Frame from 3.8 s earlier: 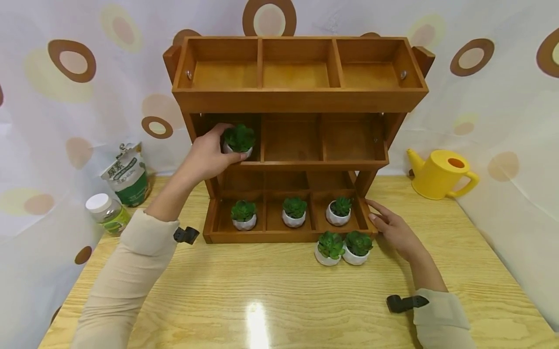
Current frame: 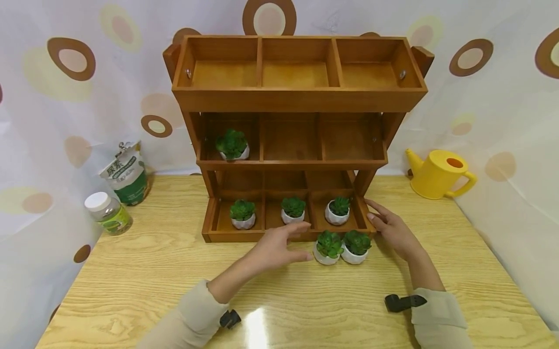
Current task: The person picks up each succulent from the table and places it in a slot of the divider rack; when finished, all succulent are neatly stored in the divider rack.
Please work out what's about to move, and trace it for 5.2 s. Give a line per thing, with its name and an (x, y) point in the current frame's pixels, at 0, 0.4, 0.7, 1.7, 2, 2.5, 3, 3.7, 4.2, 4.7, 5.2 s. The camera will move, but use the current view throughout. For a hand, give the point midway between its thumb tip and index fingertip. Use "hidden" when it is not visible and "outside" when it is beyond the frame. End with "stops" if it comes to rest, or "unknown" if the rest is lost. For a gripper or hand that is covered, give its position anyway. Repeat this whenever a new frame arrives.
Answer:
light green succulent in white pot: (328, 248) (328, 248) (328, 248) (329, 249) (330, 250) (330, 253) (331, 253) (321, 236) (312, 215) (299, 191) (292, 167)
left hand: (317, 237) (321, 242) (324, 244) (329, 244) (332, 242) (336, 247) (337, 248) (327, 232) (317, 212) (304, 187) (297, 165)

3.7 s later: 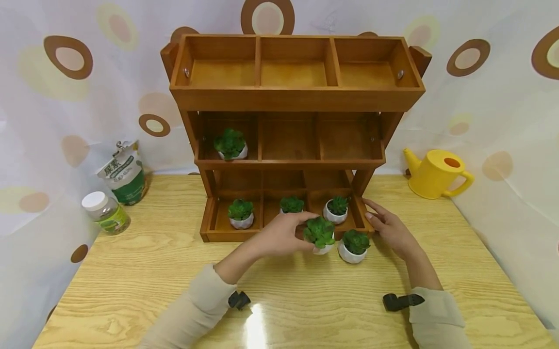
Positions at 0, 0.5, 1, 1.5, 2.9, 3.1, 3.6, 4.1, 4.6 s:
light green succulent in white pot: (320, 236) (310, 214) (297, 191) (290, 166) (297, 138) (298, 138) (297, 141) (296, 144) (295, 146)
left hand: (325, 231) (315, 211) (303, 187) (295, 165) (304, 135) (304, 135) (304, 139) (307, 140) (311, 147)

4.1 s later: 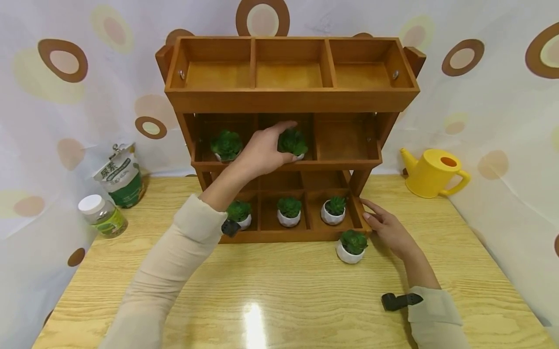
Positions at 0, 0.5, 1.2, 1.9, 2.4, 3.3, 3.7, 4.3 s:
dark green succulent in white pot: (352, 246) (352, 246) (352, 246) (352, 246) (352, 246) (355, 249) (359, 253) (361, 256)
left hand: (304, 141) (308, 148) (327, 216) (340, 245) (345, 244) (354, 243) (358, 247) (363, 250)

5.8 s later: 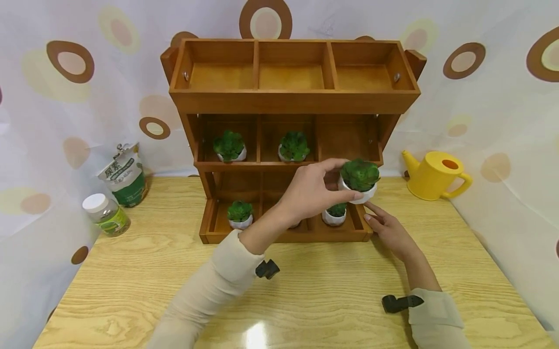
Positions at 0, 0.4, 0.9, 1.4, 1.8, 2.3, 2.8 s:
dark green succulent in white pot: (359, 181) (356, 154) (357, 141) (356, 140) (357, 142) stops
left hand: (359, 179) (357, 154) (359, 141) (359, 139) (358, 142) stops

